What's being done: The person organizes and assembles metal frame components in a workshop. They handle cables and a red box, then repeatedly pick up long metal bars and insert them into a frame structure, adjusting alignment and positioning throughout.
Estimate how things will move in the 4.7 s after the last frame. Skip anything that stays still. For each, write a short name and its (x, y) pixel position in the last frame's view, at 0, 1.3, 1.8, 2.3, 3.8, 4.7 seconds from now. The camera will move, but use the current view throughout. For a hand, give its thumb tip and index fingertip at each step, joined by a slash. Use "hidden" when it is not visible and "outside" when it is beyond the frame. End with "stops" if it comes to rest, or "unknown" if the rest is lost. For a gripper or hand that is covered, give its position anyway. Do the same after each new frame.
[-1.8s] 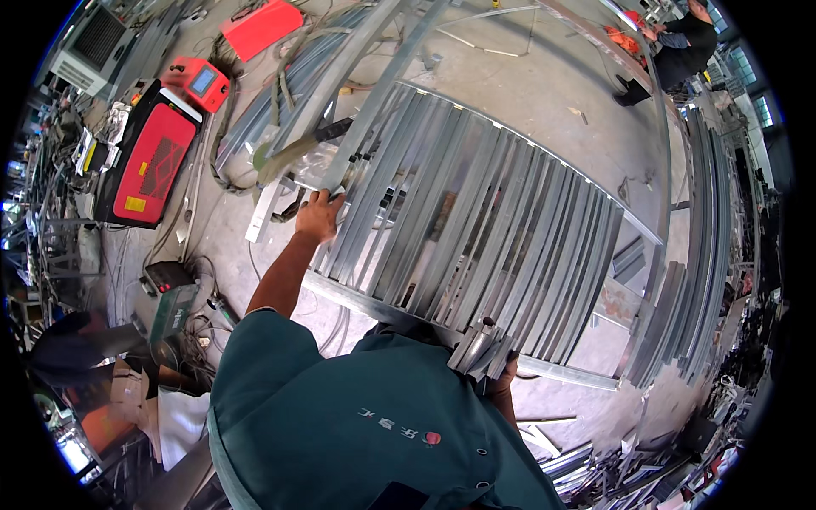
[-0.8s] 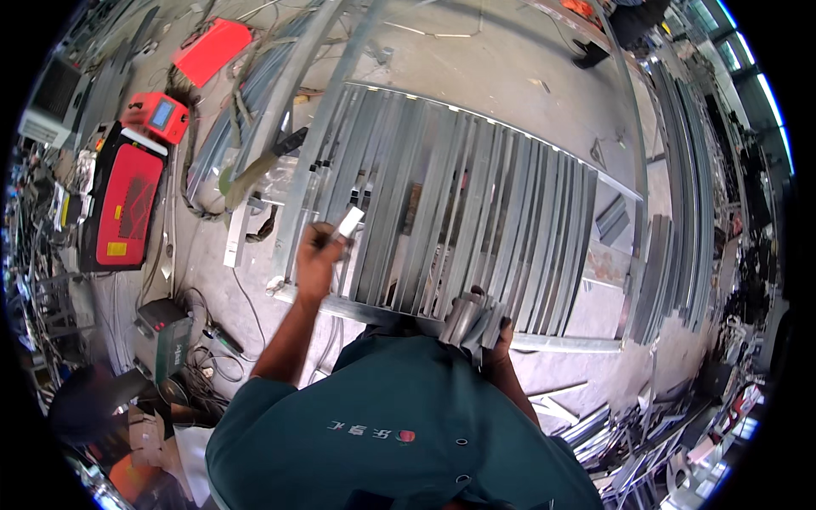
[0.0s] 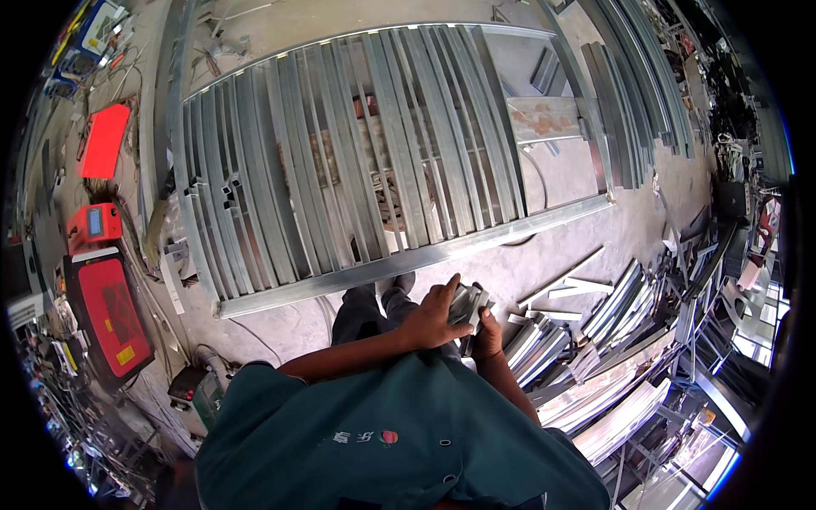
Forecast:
handful of short metal spacers: hidden (231, 194) (228, 173) (223, 172) (219, 220) (260, 236)
left hand: (469, 331)/(455, 276) (250, 216)/(218, 203) (248, 191)/(240, 191) (223, 232)/(218, 231) (245, 246)/(242, 221) (244, 186)/(239, 172)
right hand: (487, 309)/(474, 286) (411, 267)/(411, 270) (259, 193)/(250, 171) (258, 184)/(253, 170) (256, 205)/(253, 205) (280, 221)/(280, 209)

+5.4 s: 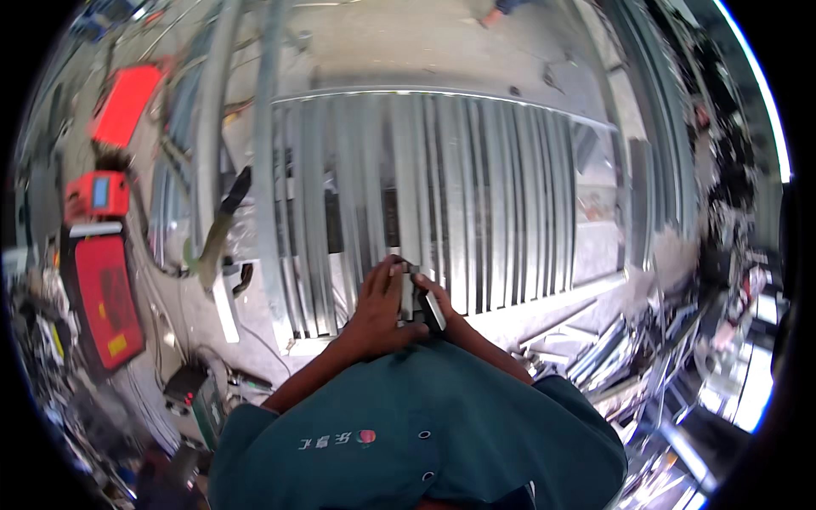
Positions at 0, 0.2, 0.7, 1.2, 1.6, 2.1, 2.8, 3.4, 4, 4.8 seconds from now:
handful of short metal spacers: (414, 298) (418, 301) (485, 331) (487, 352) hidden hidden hidden hidden hidden hidden
long galvanized metal bar: hidden hidden hidden hidden hidden (462, 214) (473, 201) (505, 232) (540, 223) (572, 228)
long galvanized metal bar: hidden hidden hidden hidden hidden (523, 206) (546, 198) (544, 197) (576, 197) (587, 222)
left hand: (422, 328)/(394, 267) (425, 327)/(399, 278) (480, 363)/(483, 319) (477, 383)/(476, 355) (456, 389)/(450, 364) (482, 314)/(471, 292) (466, 278)/(456, 273) (492, 285)/(488, 271) (523, 328)/(514, 307) (549, 317)/(538, 296)
right hand: (410, 273)/(390, 274) (425, 281)/(402, 278) (483, 337)/(479, 305) (487, 347)/(485, 342) (449, 301)/(447, 299) (495, 300)/(508, 281) (536, 267)/(536, 266) (535, 265)/(535, 264) (572, 266)/(574, 254) (584, 266)/(578, 272)

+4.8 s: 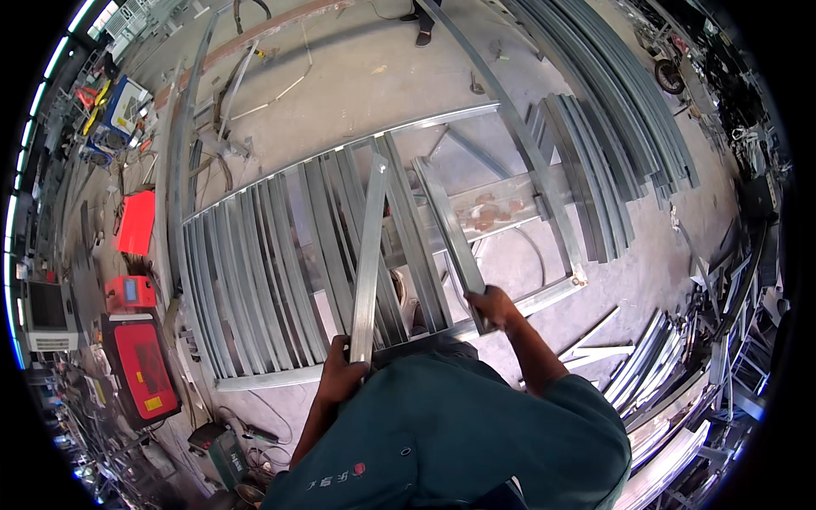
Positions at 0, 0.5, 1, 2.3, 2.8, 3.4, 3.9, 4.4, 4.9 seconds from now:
long galvanized metal bar: (369, 261) (421, 291) (445, 288) (607, 183) (594, 176) stops
long galvanized metal bar: (454, 240) (456, 296) (458, 290) (621, 179) (606, 174) stops
pair of long galvanized metal bars: hidden (412, 233) (412, 233) (412, 233) (412, 233) (412, 233) (410, 222) (412, 215) (423, 238)
left hand: (364, 365)/(356, 342) (419, 349)/(409, 336) (454, 346)/(455, 344) (544, 289)/(534, 275) (499, 324)/(486, 317) (436, 332)/(419, 323) (430, 324)/(412, 310) (458, 322)/(448, 306) (456, 319)/(447, 311)
right hand: (464, 296)/(471, 303) (448, 356)/(435, 355) (449, 377)/(459, 361) (616, 243)/(623, 236) (606, 232)/(613, 219) (556, 244)/(556, 228) (431, 313)/(437, 304) (432, 303)/(440, 305) (461, 296)/(461, 309)

